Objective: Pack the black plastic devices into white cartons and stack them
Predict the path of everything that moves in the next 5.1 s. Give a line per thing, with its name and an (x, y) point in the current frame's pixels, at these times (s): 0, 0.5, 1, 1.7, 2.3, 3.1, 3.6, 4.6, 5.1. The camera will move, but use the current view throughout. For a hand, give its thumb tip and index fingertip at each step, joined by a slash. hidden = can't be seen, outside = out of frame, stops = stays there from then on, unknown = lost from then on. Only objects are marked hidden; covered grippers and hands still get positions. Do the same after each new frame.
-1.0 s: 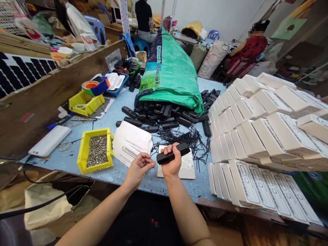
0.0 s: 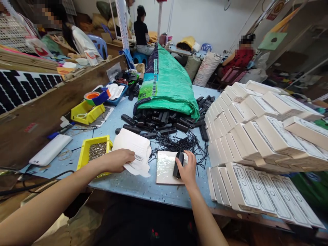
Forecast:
black plastic device: (179, 165) (180, 164) (180, 164) (176, 164) (158, 157) hidden hidden hidden hidden
white carton: (132, 153) (140, 174) (145, 180) (137, 164) (147, 170) (146, 167) (149, 169) (200, 179) (244, 185)
left hand: (128, 166)/(131, 166) (144, 189)/(145, 155) (157, 180)/(150, 151) (132, 157)/(135, 155) (148, 179)/(145, 159) (149, 174)/(144, 155) (151, 174)/(150, 159) (130, 163)/(122, 147) (105, 154)/(105, 158)
right hand: (178, 160)/(182, 153) (149, 179)/(152, 179) (154, 171)/(149, 163) (173, 165)/(178, 157) (154, 162)/(163, 150) (153, 164)/(152, 161) (152, 161)/(149, 155) (201, 194)/(205, 174) (182, 140)/(178, 135)

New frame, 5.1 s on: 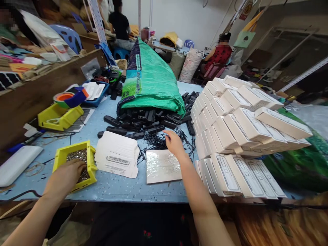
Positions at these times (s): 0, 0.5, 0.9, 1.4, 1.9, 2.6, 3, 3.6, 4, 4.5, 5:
black plastic device: (156, 129) (156, 131) (157, 157) (159, 159) (159, 169) (167, 161) (167, 161) (167, 161) (168, 162) (147, 162) (136, 168)
white carton: (117, 155) (117, 155) (117, 155) (117, 155) (117, 155) (118, 162) (129, 186) (133, 188) (126, 183) (129, 168) (136, 168)
left hand: (86, 163)/(87, 167) (118, 165)/(119, 162) (138, 168)/(136, 166) (143, 169)/(136, 169) (119, 171)/(124, 159) (116, 167)/(123, 164) (135, 196)/(137, 167) (147, 185)/(138, 154) (123, 166)/(122, 156) (133, 175)/(125, 161) (140, 175)/(134, 159)
right hand: (169, 138)/(165, 133) (158, 135)/(156, 128) (159, 152)/(159, 150) (164, 151)/(163, 154) (160, 166)/(162, 166) (167, 158)/(167, 153) (135, 186)/(138, 183) (143, 175)/(136, 168) (170, 167)/(162, 163) (141, 167)/(143, 150) (154, 137)/(155, 131)

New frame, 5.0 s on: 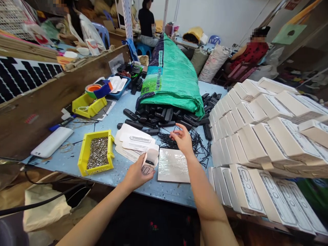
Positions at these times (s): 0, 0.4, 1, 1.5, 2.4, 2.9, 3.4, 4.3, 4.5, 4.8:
black plastic device: (151, 132) (151, 132) (151, 132) (151, 132) (169, 153) (175, 161) (180, 169) (181, 156) stops
white carton: (150, 163) (151, 166) (152, 167) (258, 187) (246, 188) stops
white carton: (137, 139) (137, 139) (137, 139) (137, 139) (137, 139) (137, 139) (139, 141) (140, 170) (141, 182) (144, 180)
thin black plastic stick: (177, 131) (164, 156) hidden hidden hidden hidden hidden hidden hidden hidden
left hand: (153, 171)/(148, 154) (154, 173)/(153, 161) (155, 166)/(148, 147) (106, 149)/(106, 147) (142, 160)/(141, 159) (159, 167)/(154, 163) (149, 158)/(148, 145) (142, 182)/(141, 160) (150, 182)/(151, 167) (156, 178)/(150, 148)
right hand: (170, 135)/(171, 130) (158, 160)/(156, 156) (146, 182)/(156, 156) (247, 182)/(252, 172) (174, 151)/(175, 141) (185, 152)/(183, 153) (175, 163)/(176, 163) (148, 176)/(150, 176) (156, 166)/(151, 160) (154, 169)/(148, 162)

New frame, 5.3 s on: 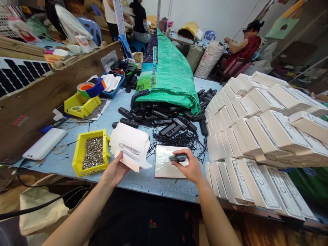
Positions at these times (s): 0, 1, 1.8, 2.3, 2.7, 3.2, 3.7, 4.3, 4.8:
black plastic device: (173, 131) (173, 131) (173, 131) (173, 131) (173, 131) (173, 129) (170, 156) (170, 162) (172, 154)
white carton: (132, 161) (145, 160) (146, 165) (240, 172) (250, 182) stops
white carton: (130, 140) (130, 140) (130, 140) (130, 140) (130, 140) (130, 140) (130, 140) (130, 140) (138, 158)
left hand: (126, 154)/(128, 147) (146, 169)/(141, 150) (151, 168)/(142, 147) (109, 144)/(104, 139) (102, 149)/(102, 152) (123, 157)/(122, 155) (152, 164)/(150, 161) (133, 161)/(137, 149) (138, 162)/(141, 155)
right hand: (175, 160)/(176, 151) (158, 150)/(159, 148) (146, 165)/(143, 156) (232, 182)/(241, 165) (177, 135)/(171, 130) (168, 133)/(171, 126) (177, 148)/(175, 147) (166, 159)/(169, 158) (159, 163)/(159, 153)

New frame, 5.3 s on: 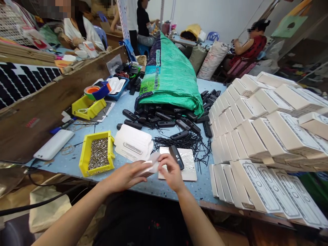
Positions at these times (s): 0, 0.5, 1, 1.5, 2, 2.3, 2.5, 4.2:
black plastic device: (176, 157) (176, 157) (175, 157) (166, 161) (141, 163) (145, 161) (147, 165) hidden
white carton: (146, 167) (144, 177) (137, 161) (142, 162) (142, 164) (145, 165) (147, 165) (251, 184)
thin black plastic stick: hidden hidden hidden hidden (163, 133) (147, 162) hidden hidden
left hand: (143, 181)/(148, 164) (157, 176)/(149, 146) (132, 150)/(130, 142) (143, 167)/(136, 148) (146, 169)/(141, 155) (148, 168)/(144, 152) (150, 170)/(148, 159) (271, 217)/(251, 173)
right hand: (155, 167)/(155, 166) (156, 166)/(151, 158) (175, 164)/(176, 153) (168, 168)/(156, 161) (164, 134)/(162, 132) (151, 161)/(151, 159) (152, 159)/(150, 153) (316, 202)/(313, 191)

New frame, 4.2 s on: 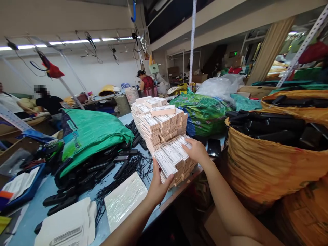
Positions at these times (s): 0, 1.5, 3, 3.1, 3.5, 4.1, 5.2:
black plastic device: hidden hidden hidden hidden hidden (101, 212) (98, 199)
left hand: (170, 175)/(154, 159) (169, 179)/(153, 158) (163, 192)/(143, 165) (124, 206)/(113, 184) outside outside (80, 223)/(78, 228)
right hand: (184, 145)/(184, 140) (165, 153)/(161, 144) (182, 152)/(184, 145) unknown

